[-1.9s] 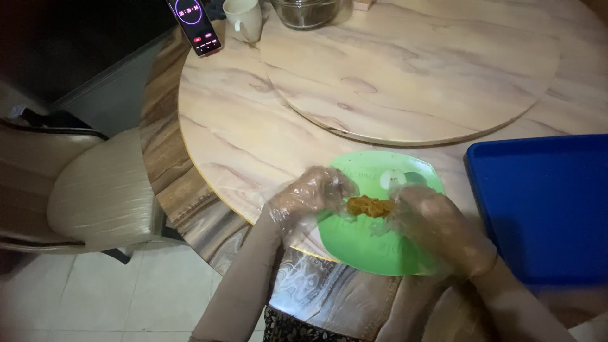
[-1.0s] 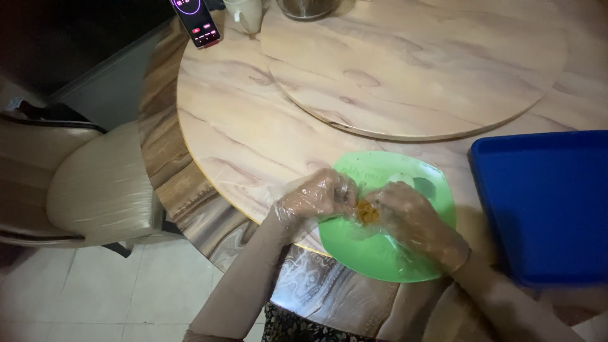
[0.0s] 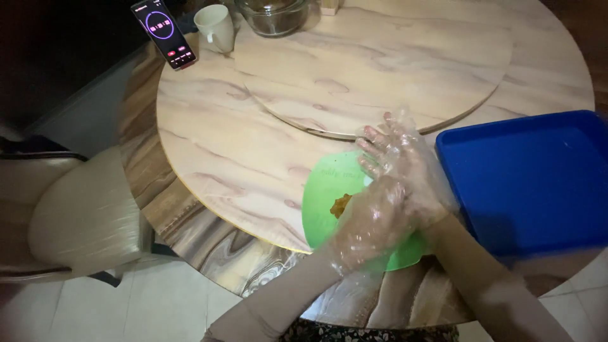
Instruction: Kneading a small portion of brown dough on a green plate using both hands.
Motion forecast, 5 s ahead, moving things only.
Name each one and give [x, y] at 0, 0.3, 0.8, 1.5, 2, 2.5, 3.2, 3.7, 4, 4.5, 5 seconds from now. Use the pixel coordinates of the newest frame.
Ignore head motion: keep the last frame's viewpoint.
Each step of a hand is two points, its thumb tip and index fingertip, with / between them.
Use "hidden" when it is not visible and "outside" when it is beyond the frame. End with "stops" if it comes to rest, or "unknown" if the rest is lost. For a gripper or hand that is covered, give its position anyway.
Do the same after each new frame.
brown dough: [342, 205] [342, 205] [350, 212] [354, 197] [350, 209] [352, 201] [342, 208] [376, 199] [370, 210] [365, 208] [363, 208]
left hand: [431, 218]/[432, 207] [448, 256]/[451, 245] [346, 201]/[343, 188] [356, 217]/[358, 203] [335, 215]/[344, 204] [352, 210]/[346, 199] [337, 202]/[336, 194] [333, 190]/[332, 193] [334, 189]/[331, 195] [334, 192]/[331, 193] [339, 222]/[340, 205]
right hand: [401, 125]/[379, 114] [414, 129]/[395, 108] [348, 199]/[343, 181] [352, 207]/[346, 194] [370, 198]/[360, 192] [369, 189]/[361, 183] [342, 214]/[338, 206] [375, 199]/[364, 191] [379, 203]/[373, 197] [375, 212]/[367, 187] [373, 213]/[365, 193]

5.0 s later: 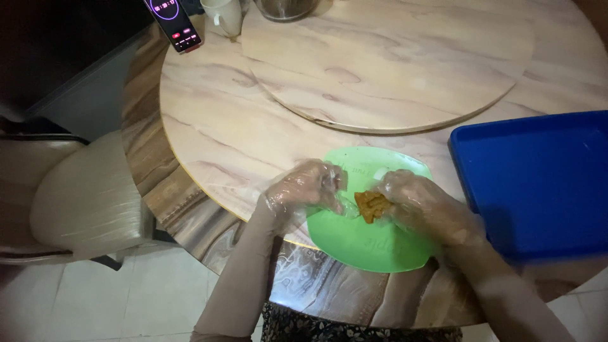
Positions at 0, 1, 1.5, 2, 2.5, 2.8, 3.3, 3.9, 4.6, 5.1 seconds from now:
brown dough: [371, 205] [367, 206] [358, 207] [356, 198] [373, 203] [369, 198] [374, 198] [362, 194] [368, 201] [370, 209]
left hand: [345, 218]/[346, 200] [370, 205]/[360, 193] [337, 149]/[347, 161] [353, 163]/[351, 181] [357, 224]/[375, 186] [367, 213]/[373, 187] [356, 218]/[361, 194] [359, 218]/[359, 197] [364, 194]/[359, 188] [363, 200]/[357, 193]
right hand: [381, 210]/[373, 189] [378, 196]/[374, 192] [348, 232]/[358, 179] [363, 205]/[363, 192] [382, 230]/[373, 176] [368, 212]/[375, 203] [392, 200]/[392, 184] [368, 207]/[371, 182] [387, 189]/[382, 171] [361, 191]/[361, 186]

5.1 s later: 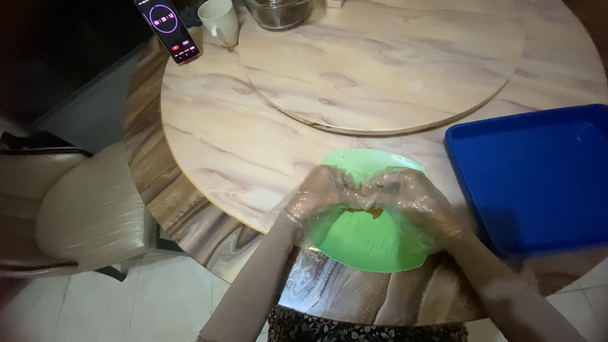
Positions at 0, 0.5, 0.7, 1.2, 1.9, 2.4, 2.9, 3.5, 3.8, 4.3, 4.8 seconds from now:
brown dough: [367, 207] [367, 202] [364, 199] [364, 195] [367, 195] [363, 195] [374, 197] [374, 197] [374, 197] [360, 194] [391, 183]
left hand: [361, 200]/[356, 194] [360, 208]/[359, 193] [344, 219]/[361, 186] [364, 212]/[365, 197] [351, 189]/[349, 186] [364, 202]/[358, 194] [434, 236]/[422, 197] [465, 201]/[456, 193] [481, 322]/[493, 300] [355, 152]/[359, 154] [361, 156]/[364, 160]
right hand: [358, 191]/[359, 187] [373, 195]/[364, 175] [374, 216]/[367, 180] [365, 208]/[364, 203] [370, 183]/[365, 181] [368, 193]/[361, 184] [395, 146]/[396, 122] [435, 151]/[432, 107] [577, 183]/[566, 171] [358, 238]/[352, 235] [387, 184]/[392, 173]

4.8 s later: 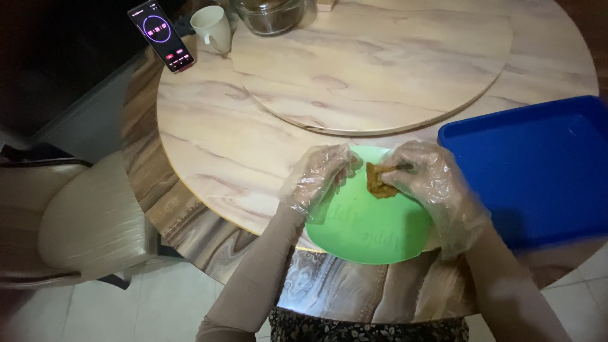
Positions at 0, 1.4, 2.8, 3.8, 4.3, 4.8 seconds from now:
brown dough: [381, 181] [359, 191] [354, 200] [356, 203] [347, 200] [358, 209]
left hand: [349, 155]/[352, 159] [356, 206]/[361, 188] [340, 182]/[344, 180] [341, 184]/[339, 190] [345, 205]/[345, 196] [345, 218]/[348, 209]
right hand: [377, 182]/[381, 170] [364, 193]/[365, 181] [366, 196]/[356, 183] [361, 187]/[358, 181] [359, 209]/[360, 192] [366, 218]/[372, 204]

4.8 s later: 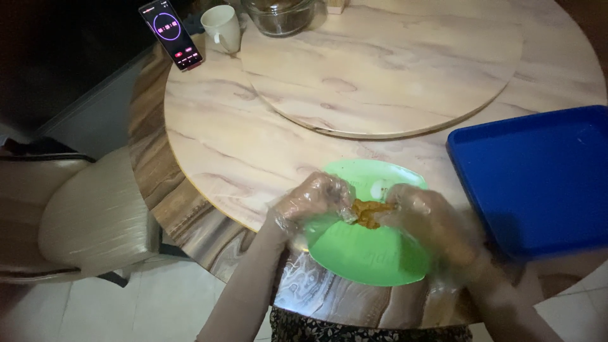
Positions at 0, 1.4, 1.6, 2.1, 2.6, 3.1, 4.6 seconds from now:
brown dough: [369, 212] [367, 201] [368, 202] [371, 208] [369, 204] [357, 203] [377, 203]
left hand: [356, 220]/[359, 212] [368, 211]/[365, 201] [364, 209]/[353, 205] [370, 189]/[365, 192] [364, 204]/[363, 193] [343, 154]/[353, 182] [352, 208]/[356, 197]
right hand: [377, 221]/[383, 207] [380, 201]/[369, 187] [384, 205]/[372, 188] [359, 195]/[364, 187] [369, 198]/[362, 182] [354, 215]/[350, 183] [392, 205]/[379, 184]

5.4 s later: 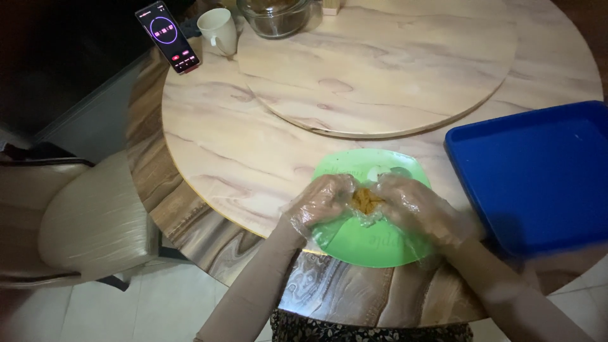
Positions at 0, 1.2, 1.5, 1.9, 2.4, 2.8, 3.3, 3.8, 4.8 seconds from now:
brown dough: [365, 200] [384, 209] [384, 209] [384, 209] [384, 209] [384, 209] [384, 209] [378, 208] [369, 207]
left hand: [355, 206]/[354, 199] [384, 217]/[389, 197] [423, 208]/[415, 205] [390, 268]/[421, 279] [457, 235]/[449, 223] [464, 234]/[469, 200] [438, 225]/[438, 225] [404, 197]/[411, 185] [362, 216]/[364, 205]
right hand: [384, 212]/[377, 199] [416, 135]/[387, 127] [426, 122]/[394, 126] [400, 155]/[424, 100] [380, 143]/[424, 94] [391, 147]/[419, 106] [382, 152]/[406, 108] [371, 238]/[350, 177] [377, 206]/[375, 199]

